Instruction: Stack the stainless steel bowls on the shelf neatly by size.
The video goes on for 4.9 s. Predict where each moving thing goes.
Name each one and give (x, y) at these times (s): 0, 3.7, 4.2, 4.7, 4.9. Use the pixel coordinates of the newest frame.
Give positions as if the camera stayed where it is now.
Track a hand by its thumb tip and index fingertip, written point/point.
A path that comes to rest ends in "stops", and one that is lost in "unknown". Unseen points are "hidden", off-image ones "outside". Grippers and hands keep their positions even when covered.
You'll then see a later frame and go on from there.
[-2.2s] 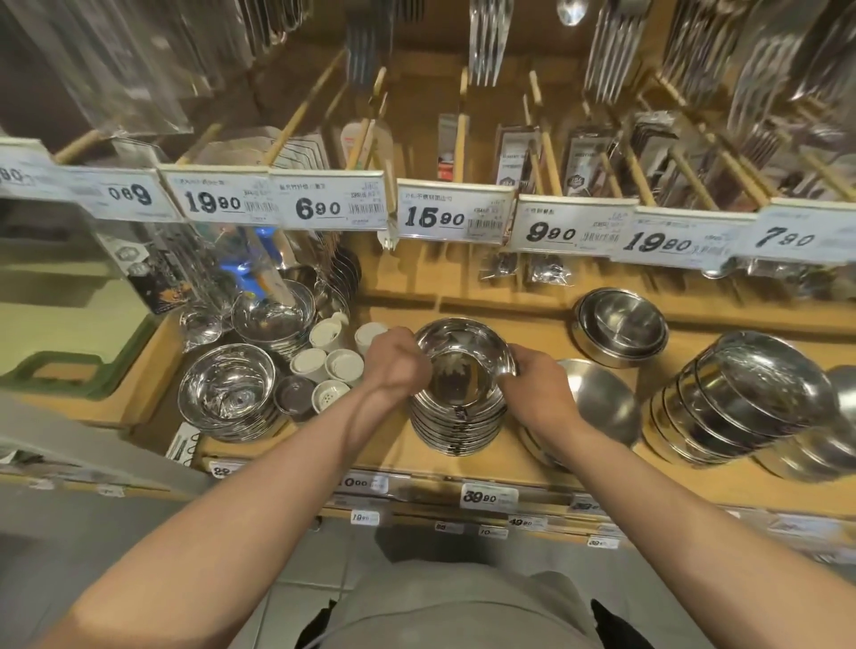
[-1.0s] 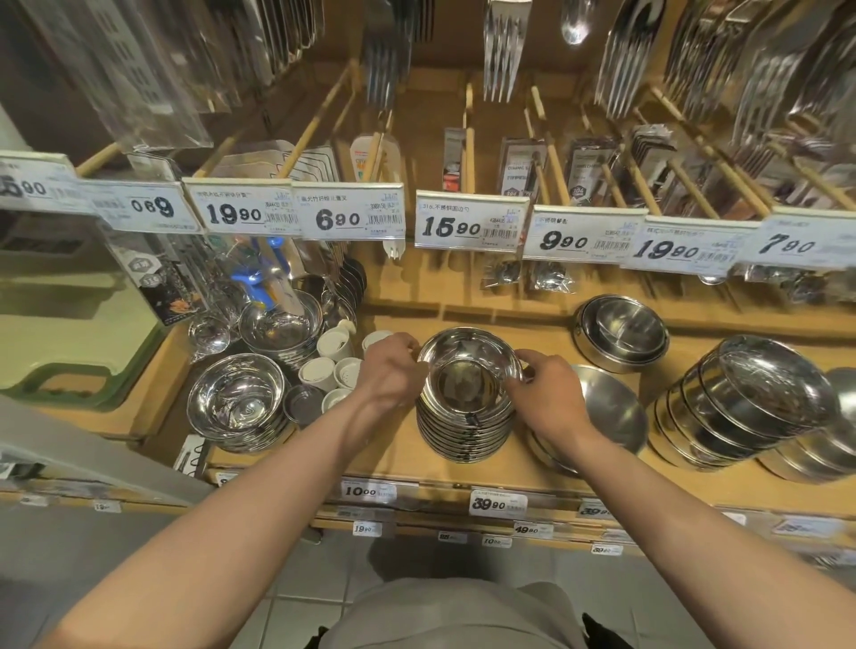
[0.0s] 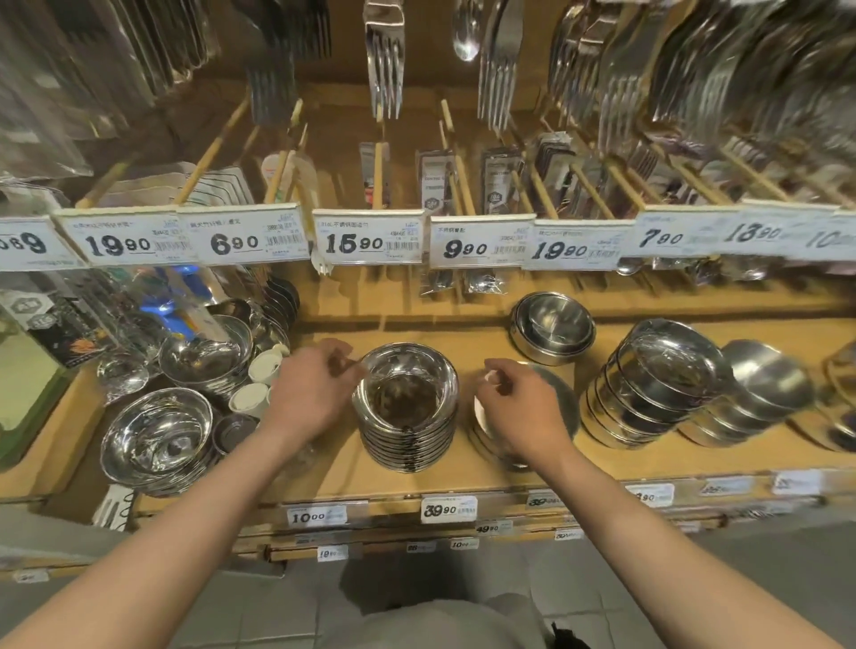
shiny wide-rimmed steel bowl: (552, 328) (563, 320) (565, 318) (567, 316) (552, 319)
small brushed steel bowl: (559, 320) (576, 395) (586, 415) (575, 402) (589, 406)
left hand: (363, 359)/(355, 351) (547, 325)/(535, 330) unknown
right hand: (483, 377)/(485, 358) (598, 422)/(597, 413) (612, 442)/(614, 435) (603, 428)/(597, 424) (627, 434)/(619, 429)

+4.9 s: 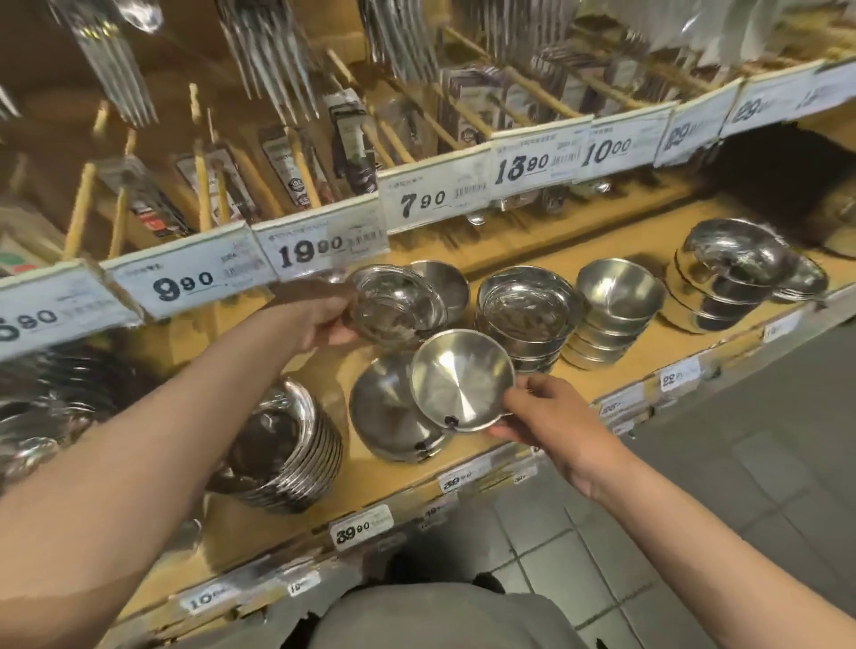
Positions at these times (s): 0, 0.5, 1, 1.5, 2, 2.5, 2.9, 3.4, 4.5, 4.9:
shiny wide-rimmed steel bowl: (392, 305) (393, 338) (262, 398) (227, 422) (241, 416) (254, 421) (253, 424) (252, 425) (243, 430) (243, 430)
small brushed steel bowl: (461, 380) (520, 370) (424, 387) (411, 396) (411, 415) (411, 415) (411, 415) (411, 415) (435, 372) (647, 291)
left hand: (363, 303)/(362, 314) (342, 312)/(358, 329) (193, 419)/(202, 421) (152, 404)/(167, 403) (206, 371)/(216, 381) (184, 441)/(192, 419) (171, 448)/(191, 440) (175, 447)/(176, 434) (383, 376)/(381, 378) (625, 280)/(628, 299)
right hand: (496, 401)/(490, 397) (577, 393)/(560, 394) (462, 398)/(460, 408) (435, 398)/(443, 393) (285, 405)/(290, 385) (295, 410)/(301, 392) (301, 406)/(300, 388) (313, 392)/(318, 371) (471, 385)/(480, 381) (753, 297)/(727, 267)

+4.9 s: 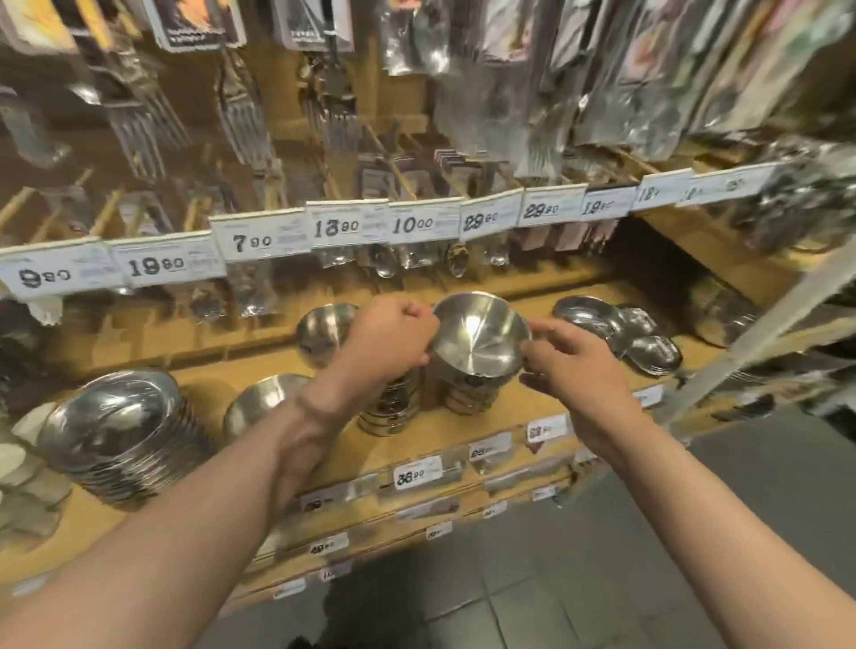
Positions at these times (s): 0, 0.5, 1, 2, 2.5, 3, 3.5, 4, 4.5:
small brushed steel bowl: (477, 339) (500, 313) (475, 324) (472, 332) (476, 332) (489, 327) (496, 324) stops
stack of small brushed steel bowls: (471, 389) (471, 389) (471, 389) (480, 369) (483, 370) (495, 366) stops
left hand: (424, 320)/(426, 335) (470, 310)/(481, 324) (462, 321)/(454, 307) (450, 347)/(455, 348) (459, 341)/(459, 352) (461, 339)/(449, 349) (467, 326)/(469, 318) (465, 328)/(482, 323) (429, 318)/(444, 317)
right hand: (516, 344)/(512, 321) (537, 315)/(527, 296) (512, 326)/(509, 308) (513, 309)/(497, 317) (514, 321)/(504, 329) (530, 307)/(516, 314) (528, 311)/(524, 310) (530, 310)/(516, 312) (550, 277)/(540, 267)

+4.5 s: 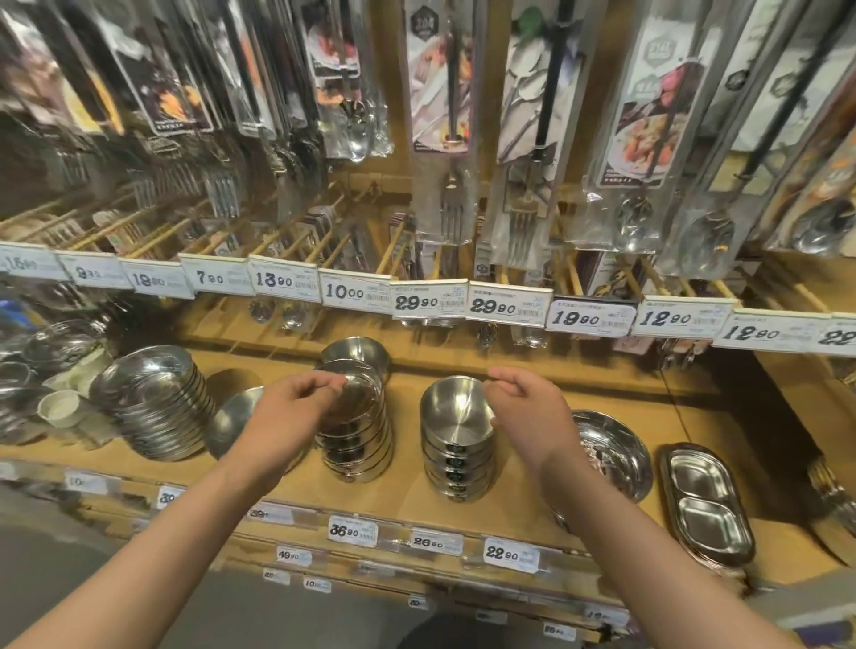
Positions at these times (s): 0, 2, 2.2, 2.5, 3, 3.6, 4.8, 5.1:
large brushed steel bowl: (354, 360) hidden (345, 371) (335, 364) (288, 360) (268, 397) (260, 414) (256, 414)
right hand: (485, 383)/(482, 367) (246, 452)/(240, 436) (244, 445)/(241, 432) (251, 429)/(245, 417) (222, 384)/(251, 398) (260, 410)/(295, 399) (261, 434)/(269, 439) (259, 430)/(275, 434)

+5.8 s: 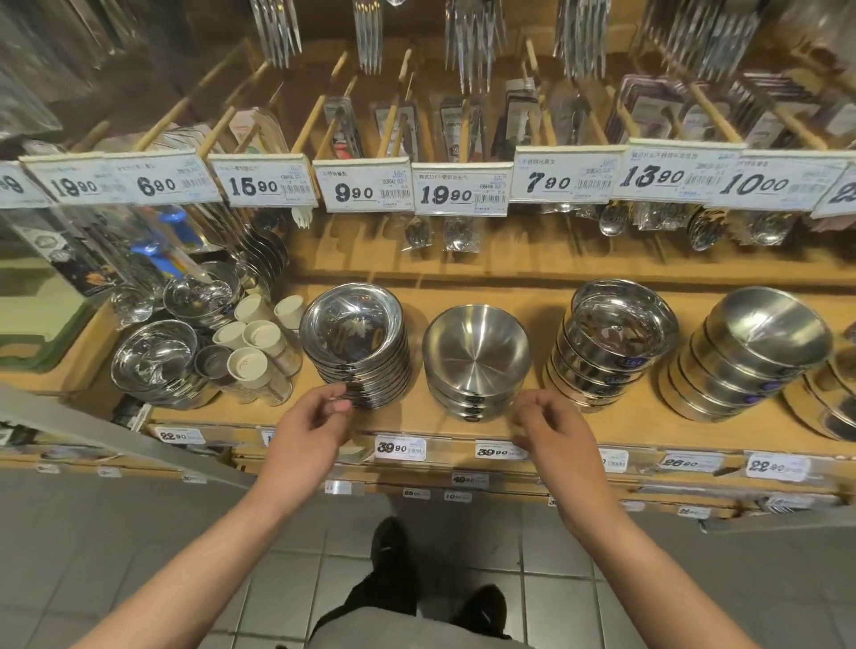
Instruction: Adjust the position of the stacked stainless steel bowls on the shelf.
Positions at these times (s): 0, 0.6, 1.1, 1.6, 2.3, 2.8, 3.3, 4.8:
left hand: (343, 411)/(349, 389) (345, 435)/(354, 417) (458, 443)/(464, 429) (559, 486)/(563, 487) (484, 515)/(490, 512) (523, 539)/(531, 533) (648, 538)/(652, 534) outside
right hand: (519, 400)/(512, 396) (523, 436)/(502, 433) (663, 561)/(631, 540) outside/(828, 609) (802, 600)/(769, 584) outside/(811, 630) outside outside

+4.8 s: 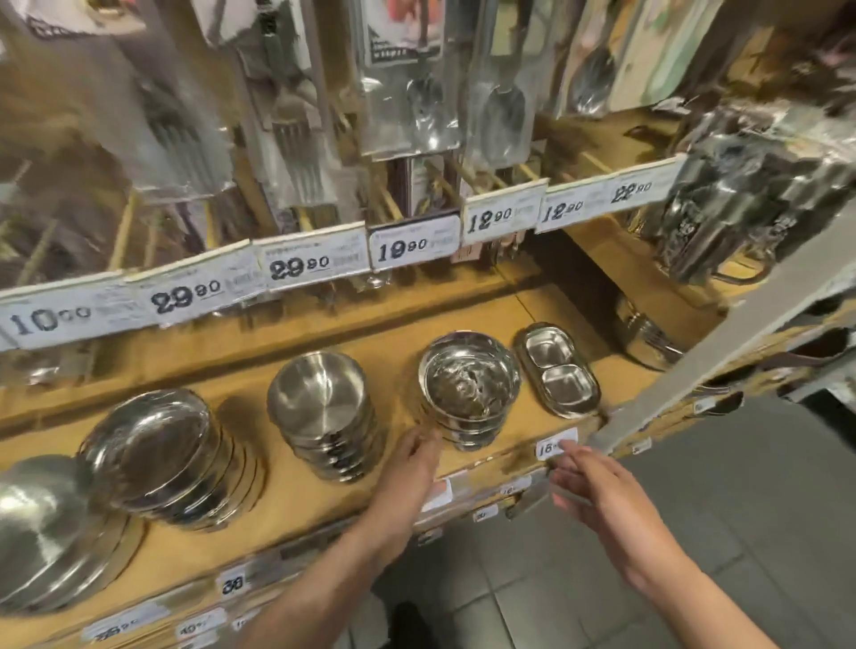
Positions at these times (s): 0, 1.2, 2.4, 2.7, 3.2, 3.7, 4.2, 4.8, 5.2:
stack of three polished steel bowls: (467, 389) (401, 329) (379, 330) stops
left hand: (437, 430)/(436, 420) (374, 355)/(386, 340) (381, 354)/(365, 367) (412, 393)/(426, 391) (274, 603)/(298, 602) outside outside outside outside
right hand: (566, 448)/(549, 452) (425, 300)/(418, 310) (415, 296)/(402, 307) (449, 327)/(440, 339) (388, 469)/(375, 481) outside outside outside outside

